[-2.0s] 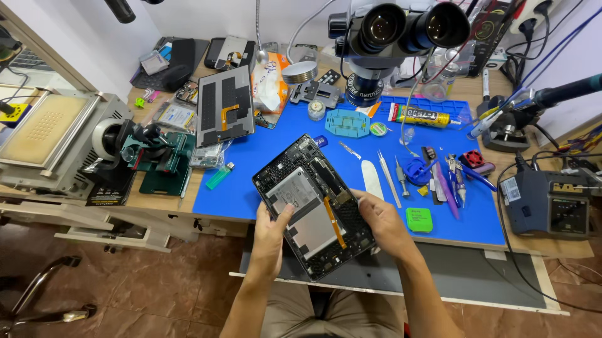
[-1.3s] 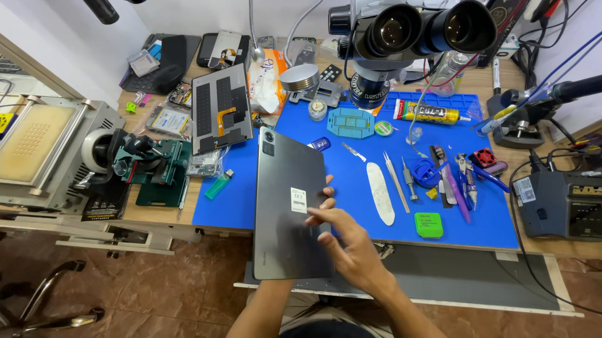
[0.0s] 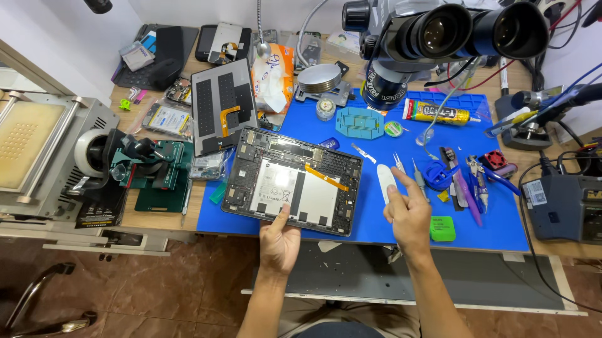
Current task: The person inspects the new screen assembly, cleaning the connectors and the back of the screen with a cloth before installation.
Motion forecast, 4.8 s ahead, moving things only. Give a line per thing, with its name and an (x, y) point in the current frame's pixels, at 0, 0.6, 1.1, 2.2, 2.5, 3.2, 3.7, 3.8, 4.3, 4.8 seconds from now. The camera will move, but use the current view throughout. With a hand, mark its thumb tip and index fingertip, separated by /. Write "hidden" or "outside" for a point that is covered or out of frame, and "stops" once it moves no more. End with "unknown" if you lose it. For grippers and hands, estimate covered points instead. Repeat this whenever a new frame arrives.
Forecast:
opened tablet chassis: (293, 182) (303, 181) (308, 190) (317, 184) (319, 182) (313, 186) (264, 194) (276, 199) (295, 197) (296, 196)
grey precision screwdriver: (419, 178) (419, 178) (419, 178) (419, 178) (419, 178) (419, 178) (419, 178) (419, 178) (405, 174) (491, 159)
left hand: (287, 209)/(283, 193) (298, 213)/(293, 194) (303, 220)/(298, 196) (313, 217)/(306, 193) (315, 216)/(309, 194) (309, 209)/(301, 189) (254, 218)/(251, 209) (265, 220)/(262, 210) (283, 216)/(276, 201) (285, 215)/(279, 203)
right hand: (394, 193)/(393, 175) (373, 190)/(365, 175) (377, 188)/(373, 175) (381, 194)/(378, 181) (384, 193)/(378, 182) (385, 197)/(381, 182) (381, 200)/(399, 182) (385, 198)/(399, 179) (412, 198)/(416, 180) (485, 157)/(484, 154)

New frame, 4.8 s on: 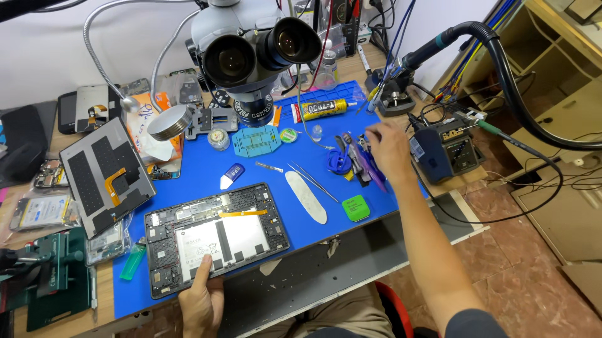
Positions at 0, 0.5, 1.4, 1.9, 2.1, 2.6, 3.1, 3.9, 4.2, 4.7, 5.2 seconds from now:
opened tablet chassis: (216, 238) (218, 239) (216, 232) (204, 235) (216, 233) (232, 229) (231, 230) (233, 232) (234, 229) stops
blue-handled scissors: (340, 163) (340, 163) (340, 163) (340, 163) (340, 163) (339, 165) (336, 119) (326, 132) stops
small clear plastic bottle: (317, 133) (317, 133) (317, 133) (317, 133) (317, 133) (317, 133) (317, 133) (317, 133) (317, 133) (305, 103) (287, 99)
left hand: (209, 263)/(203, 251) (210, 263)/(203, 253) (209, 256)/(207, 245) (197, 263)/(194, 250) (208, 259)/(205, 247) (226, 256)/(227, 246) (226, 255)/(220, 240) (232, 261)/(230, 257) (229, 256)/(217, 244) (231, 258)/(230, 247) (230, 256)/(232, 244)
right hand: (369, 138)/(368, 135) (353, 139)/(354, 135) (347, 196)/(353, 207) (314, 269)/(312, 267) (317, 265)/(322, 270) (341, 170)/(358, 147) (349, 116)/(342, 103) (338, 97)/(329, 76) (307, 130)/(303, 129) (302, 112)/(303, 112) (286, 114)/(288, 95)

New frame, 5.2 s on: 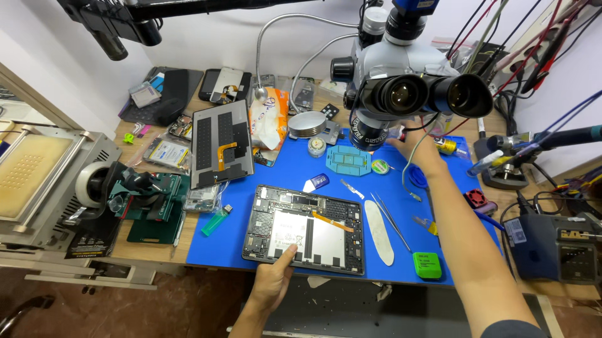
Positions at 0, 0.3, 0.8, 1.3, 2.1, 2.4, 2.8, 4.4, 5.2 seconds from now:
opened tablet chassis: (305, 228) (306, 229) (311, 232) (287, 234) (272, 234) (276, 232) (289, 243) (246, 239) (246, 239)
screen panel with orange flex cable: (222, 144) (222, 144) (222, 144) (222, 144) (222, 144) (222, 144) (222, 144) (219, 140) (240, 155)
blue-handled scissors: (418, 177) (418, 177) (432, 163) stops
small silver scalpel: (353, 189) (353, 189) (353, 189) (353, 189) (352, 160) (357, 164) stops
blue pry tool with metal tip: (317, 182) (317, 182) (317, 182) (317, 182) (317, 182) (325, 180) hidden (406, 173) (406, 173)
left hand: (296, 254)/(299, 243) (297, 252)/(300, 244) (294, 252)/(297, 255) (268, 256)/(271, 247) (261, 259)/(264, 251) (259, 258)/(262, 252) (242, 221)/(265, 218) unknown
right hand: (389, 145)/(397, 130) (417, 166)/(428, 156) (437, 156)/(441, 157) (395, 202)/(395, 194) (356, 165)/(354, 159) (330, 187)/(330, 182) (392, 194)/(387, 187) (240, 168)/(258, 170) (263, 177)/(260, 174)

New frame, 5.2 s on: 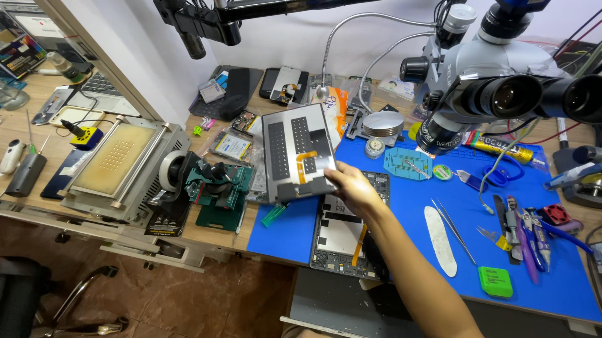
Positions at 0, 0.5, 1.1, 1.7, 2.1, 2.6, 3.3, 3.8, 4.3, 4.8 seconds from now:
screen panel with orange flex cable: (299, 153) (369, 238) (368, 238) (322, 197) (317, 194) (323, 204) (342, 231) (346, 226) stops
metal tweezers: (454, 231) (454, 231) (454, 231) (447, 218) (456, 218) (449, 225) (415, 211) (413, 225) (397, 223) (388, 225)
left hand: (310, 319)/(314, 337) (309, 209)/(314, 194) (357, 242)/(363, 234) (329, 220)/(331, 209) (325, 218)/(326, 209) (317, 220)/(316, 209) (327, 242)/(326, 235) (340, 235)/(337, 226) (345, 237)/(342, 232) (351, 242)/(351, 236)
right hand: (324, 176)/(320, 173) (410, 275)/(402, 267) (412, 276)/(398, 261) (453, 236)/(458, 230) (467, 235)/(462, 235) (458, 241)/(450, 234) (416, 225)/(404, 217) (399, 233)/(394, 230) (391, 235)/(396, 242) (393, 235)/(403, 241)

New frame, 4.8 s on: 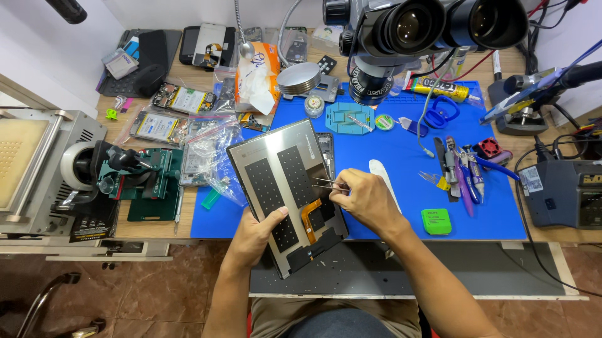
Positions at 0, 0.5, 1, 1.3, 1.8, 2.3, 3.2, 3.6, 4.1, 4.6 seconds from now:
screen panel with orange flex cable: (287, 195) (277, 199) (273, 195) (271, 190) (272, 183) (272, 183) (278, 188) (285, 189) (284, 191) (285, 195)
metal tweezers: (329, 185) (363, 176) (339, 193) (333, 185) (336, 180) (336, 176) (341, 177) (339, 177) (341, 176) (347, 176)
left hand: (289, 210)/(290, 203) (270, 208)/(266, 204) (265, 203)/(260, 197) (265, 199)/(259, 192) (270, 196)/(264, 188) (272, 195)/(269, 190) (282, 201)/(281, 201) (290, 210)/(294, 213) (286, 202)/(289, 205) (281, 202)/(277, 201)
right hand: (335, 194)/(345, 198) (356, 182)/(368, 196) (340, 197)/(330, 193) (333, 194)/(323, 184) (330, 184)/(324, 177) (330, 183)/(324, 175) (331, 180)/(331, 180) (333, 182)/(339, 185) (335, 183)/(340, 185) (342, 180)/(338, 186)

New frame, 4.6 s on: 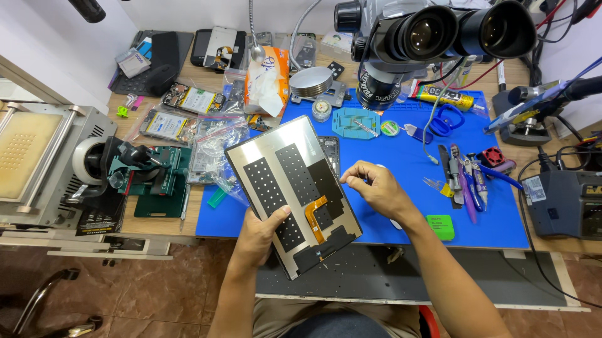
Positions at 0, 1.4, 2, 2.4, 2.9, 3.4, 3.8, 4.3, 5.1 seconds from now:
screen panel with orange flex cable: (293, 195) (281, 204) (286, 207) (285, 208) (288, 211) (291, 214) stops
metal tweezers: (354, 179) (360, 193) (351, 194) (352, 197) (353, 202) (350, 205) (349, 205) (353, 203) (356, 205)
left hand: (289, 203)/(284, 202) (270, 212)/(265, 205) (275, 214)/(270, 210) (275, 214)/(271, 210) (280, 217)/(276, 212) (285, 217)/(279, 216) (287, 215)/(280, 216) stops
right hand: (348, 183)/(345, 189) (355, 201)/(348, 191) (352, 200)/(347, 198) (357, 203)/(346, 199) (353, 214)/(345, 204) (353, 212)/(351, 214) (353, 211)/(352, 215) (351, 212)/(347, 206) (353, 212)/(351, 208)

